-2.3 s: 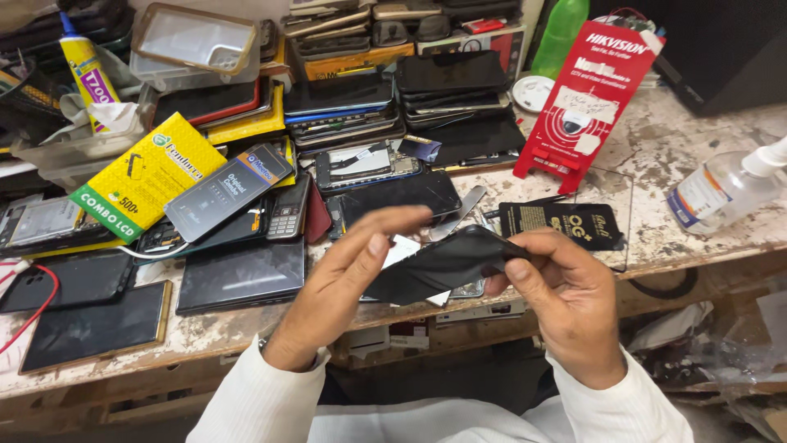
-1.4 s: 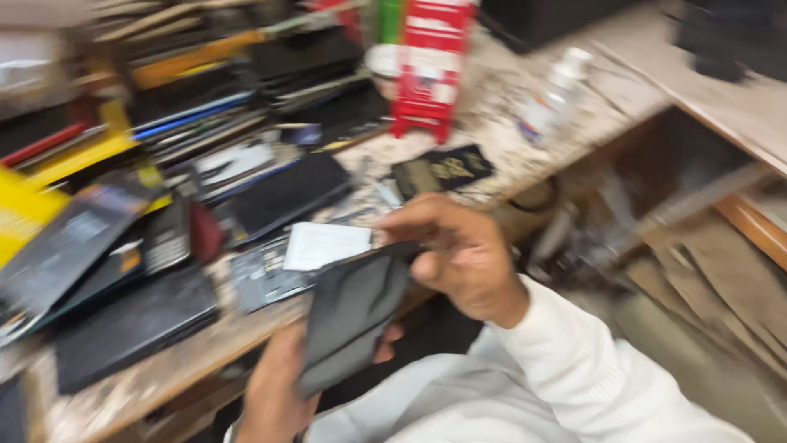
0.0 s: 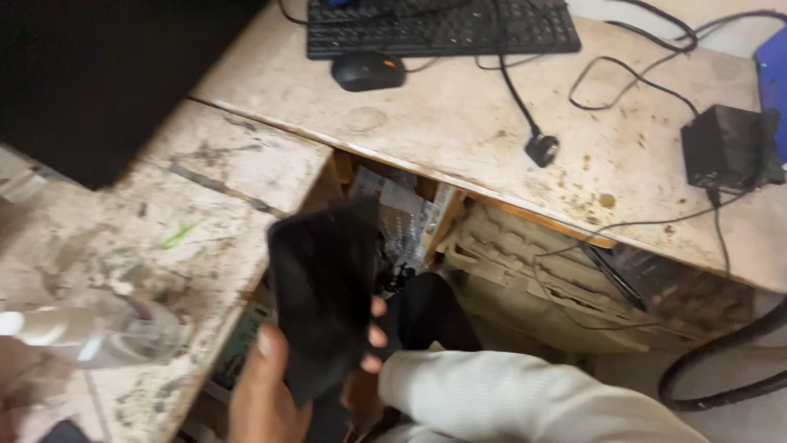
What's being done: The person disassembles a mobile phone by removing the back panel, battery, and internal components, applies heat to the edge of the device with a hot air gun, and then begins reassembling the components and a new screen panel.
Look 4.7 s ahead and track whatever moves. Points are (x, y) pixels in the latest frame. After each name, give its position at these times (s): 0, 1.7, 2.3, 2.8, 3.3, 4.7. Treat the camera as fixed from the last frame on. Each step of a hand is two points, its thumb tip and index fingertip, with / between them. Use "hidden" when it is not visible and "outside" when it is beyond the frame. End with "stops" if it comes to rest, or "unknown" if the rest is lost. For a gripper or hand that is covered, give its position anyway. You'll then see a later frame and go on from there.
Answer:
black phone screen assembly: (325, 302) (448, 160) (455, 121) (428, 135) (423, 149) (415, 182)
left hand: (258, 330)/(343, 291) (414, 139)/(458, 166) (407, 103)/(455, 114) (377, 122)/(438, 121) (373, 137)/(430, 130) (441, 183)/(465, 174)
right hand: (367, 399)/(371, 395) outside outside outside outside outside

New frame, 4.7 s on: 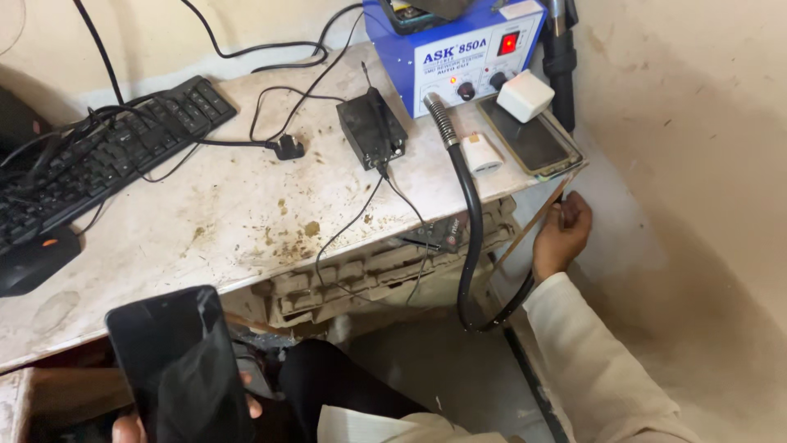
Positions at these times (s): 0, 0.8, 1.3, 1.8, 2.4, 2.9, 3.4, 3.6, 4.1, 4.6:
black phone screen assembly: (181, 369) (242, 386) (240, 403) (268, 308) (221, 344) (219, 373) (212, 373) (200, 376) stops
black hot air gun with hose: (559, 59) (553, 75) (521, 80) (457, 183) (360, 336) (349, 361) (322, 388) (278, 410) (257, 385) (243, 411)
left hand: (201, 357)/(236, 319) (227, 389)/(239, 351) (250, 396)/(249, 362) (222, 355)/(255, 329) (209, 414)/(238, 366) outside/(221, 383) outside/(216, 389) outside/(211, 395) stops
right hand: (560, 206)/(571, 196) (577, 210)/(577, 205) (576, 151)/(570, 148) (512, 153)/(511, 147) (494, 298)/(478, 252) (486, 312)/(465, 270) (481, 317)/(460, 276) (472, 326)/(446, 285) (456, 314)/(435, 272) (457, 325)/(436, 293)

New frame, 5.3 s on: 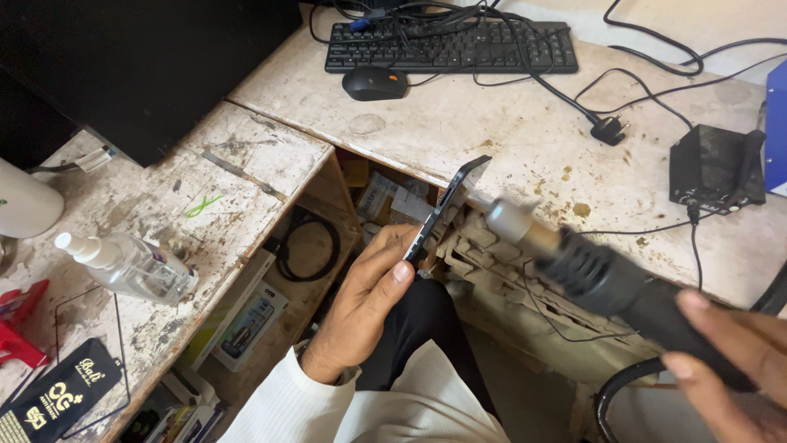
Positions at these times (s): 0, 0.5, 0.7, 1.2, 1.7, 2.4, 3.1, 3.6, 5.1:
black hot air gun with hose: (617, 288) (622, 287) (614, 295) (628, 267) (599, 272) (582, 302) (599, 275) (613, 282) (612, 273)
right hand: (669, 364)/(683, 316) (681, 364)/(697, 305) (678, 368)/(689, 309) (679, 356)/(699, 307) (649, 339)/(653, 309) (646, 361)/(657, 309) (651, 349)/(650, 331) (668, 356)/(678, 309) (666, 353)/(683, 297)

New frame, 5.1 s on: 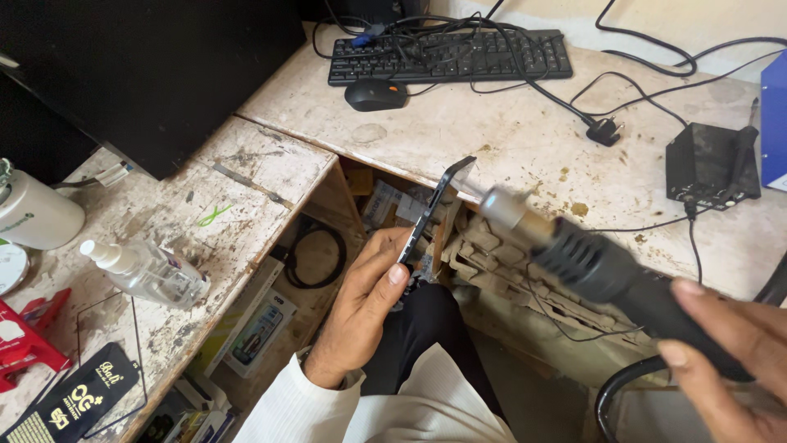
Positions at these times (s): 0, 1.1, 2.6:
black hot air gun with hose: (607, 273) (604, 256) (602, 257)
right hand: (665, 350)/(678, 294) (661, 330)/(673, 285) (661, 326)/(677, 271)

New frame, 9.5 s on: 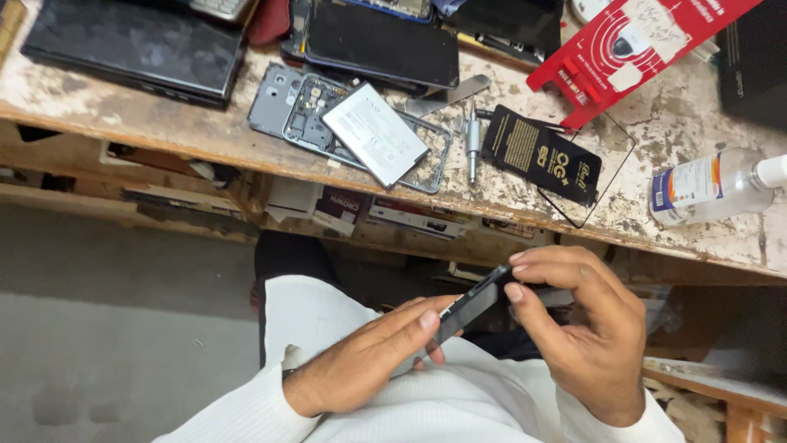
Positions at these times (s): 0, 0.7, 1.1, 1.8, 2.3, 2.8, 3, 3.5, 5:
black phone screen assembly: (461, 315) (529, 324) (529, 357) (509, 370) (509, 365) (507, 362) (506, 364) (500, 363) (504, 370)
left hand: (428, 310)/(467, 311) (503, 341)/(522, 322) (499, 368)/(516, 357) (497, 378)/(528, 354) (490, 379)/(523, 357) (488, 375)/(519, 363) (486, 368)/(519, 358) stops
right hand: (512, 288)/(521, 272) (565, 304)/(578, 297) (583, 344)/(585, 343) (554, 368)/(546, 358) (552, 369)/(545, 362) (550, 367)/(543, 365) (551, 363)/(544, 361) (546, 370)/(535, 362) (626, 287)/(638, 277)

